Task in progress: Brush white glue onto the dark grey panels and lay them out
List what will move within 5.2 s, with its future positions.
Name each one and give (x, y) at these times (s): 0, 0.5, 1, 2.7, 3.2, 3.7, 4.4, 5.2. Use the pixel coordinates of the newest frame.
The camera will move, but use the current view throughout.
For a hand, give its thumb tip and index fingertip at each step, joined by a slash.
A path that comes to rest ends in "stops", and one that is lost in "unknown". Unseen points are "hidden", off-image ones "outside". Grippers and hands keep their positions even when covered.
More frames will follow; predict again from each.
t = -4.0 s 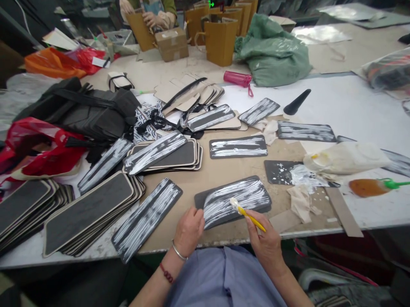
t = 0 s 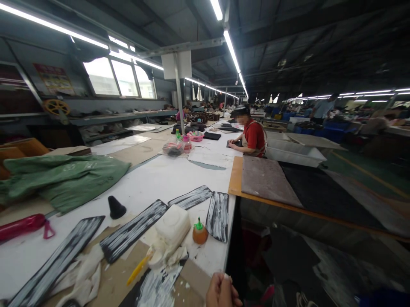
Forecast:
yellow-handled glue brush: hidden outside outside (148, 262) (164, 243) (178, 251) hidden outside

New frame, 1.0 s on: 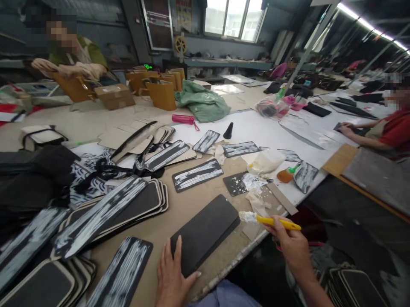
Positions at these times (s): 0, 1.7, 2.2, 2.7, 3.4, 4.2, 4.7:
yellow-handled glue brush: (269, 222) (264, 165) (277, 162) (287, 170) (204, 216) (232, 197) (243, 201)
dark grey rounded panel: (204, 232) (226, 201) (226, 201) (214, 214) (209, 217) (208, 220) (207, 220)
right hand: (273, 219)/(272, 218) (264, 165)/(261, 165) (275, 160)/(272, 163) (287, 167)/(285, 170) (207, 211)/(206, 212) (234, 193)/(234, 196) (245, 199)/(245, 200)

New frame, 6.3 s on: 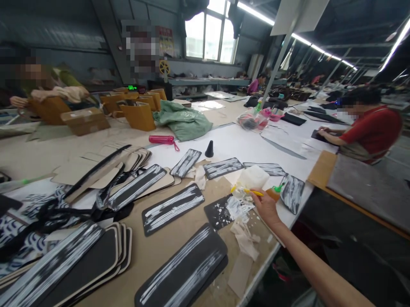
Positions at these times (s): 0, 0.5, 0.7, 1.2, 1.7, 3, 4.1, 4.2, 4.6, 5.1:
yellow-handled glue brush: (252, 192) (244, 194) (261, 192) (188, 265) (167, 282) (240, 248) (206, 250) (198, 269) (192, 291) (188, 288)
dark grey rounded panel: hidden hidden (187, 270) (180, 277) (177, 282) (179, 276) stops
right hand: (252, 193)/(250, 191) (245, 196)/(241, 194) (259, 190)/(259, 192) (192, 259)/(194, 254) (164, 279)/(171, 271) (244, 243)/(245, 249) (207, 259)/(198, 253) (205, 269)/(196, 262) (198, 300)/(187, 292) (192, 293)/(186, 281)

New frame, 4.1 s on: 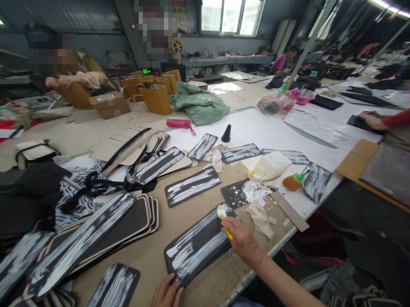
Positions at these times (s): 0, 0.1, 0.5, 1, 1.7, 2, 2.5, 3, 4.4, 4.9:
yellow-handled glue brush: (225, 223) (219, 237) (215, 253) (210, 250) (179, 258) (190, 255) (183, 288) (216, 236) hidden hidden
dark grey rounded panel: (201, 242) (201, 243) (203, 240) (209, 237) (209, 235) (210, 237) (208, 237) (204, 242) (176, 237) (72, 191)
right hand: (226, 230)/(218, 225) (225, 238)/(217, 231) (219, 260)/(210, 253) (214, 254)/(208, 245) (183, 257)/(182, 252) (189, 259)/(190, 253) (191, 282)/(190, 278) (221, 236)/(220, 233) unknown

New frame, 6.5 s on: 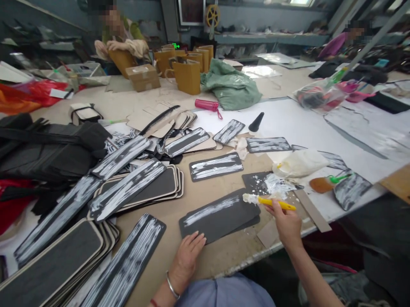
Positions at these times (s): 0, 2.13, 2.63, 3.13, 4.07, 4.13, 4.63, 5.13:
yellow-handled glue brush: hidden (251, 206) (222, 208) (266, 198) (299, 168) (297, 167) (287, 175) (302, 191)
left hand: (192, 249)/(207, 240) (206, 246)/(212, 238) (204, 245)/(210, 240) (201, 247)/(211, 240) stops

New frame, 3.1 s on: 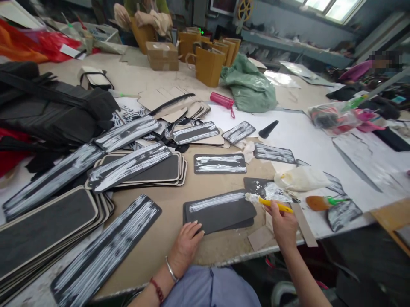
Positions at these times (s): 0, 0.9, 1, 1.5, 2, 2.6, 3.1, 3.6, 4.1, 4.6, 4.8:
yellow-handled glue brush: (268, 204) (304, 183) (302, 181) (291, 187) (305, 205) (220, 207) (271, 202) (233, 237) (238, 230) (274, 219) (242, 219)
left hand: (194, 237)/(205, 232) (199, 238)/(205, 231) (200, 239)/(205, 231) (198, 237)/(205, 231) (197, 239)/(203, 232) (196, 236)/(202, 234) (195, 237)/(202, 234) (194, 232)/(201, 225) (192, 217)/(198, 217) (194, 227)/(200, 219) (185, 236)/(197, 229)
right hand: (271, 204)/(269, 203) (312, 182)/(307, 182) (309, 180)/(304, 180) (294, 190)/(290, 185) (298, 203)/(297, 205) (226, 205)/(225, 204) (275, 203)/(273, 203) (234, 243)/(232, 234) (240, 230)/(240, 227) (279, 220)/(277, 219) (246, 220)/(246, 217)

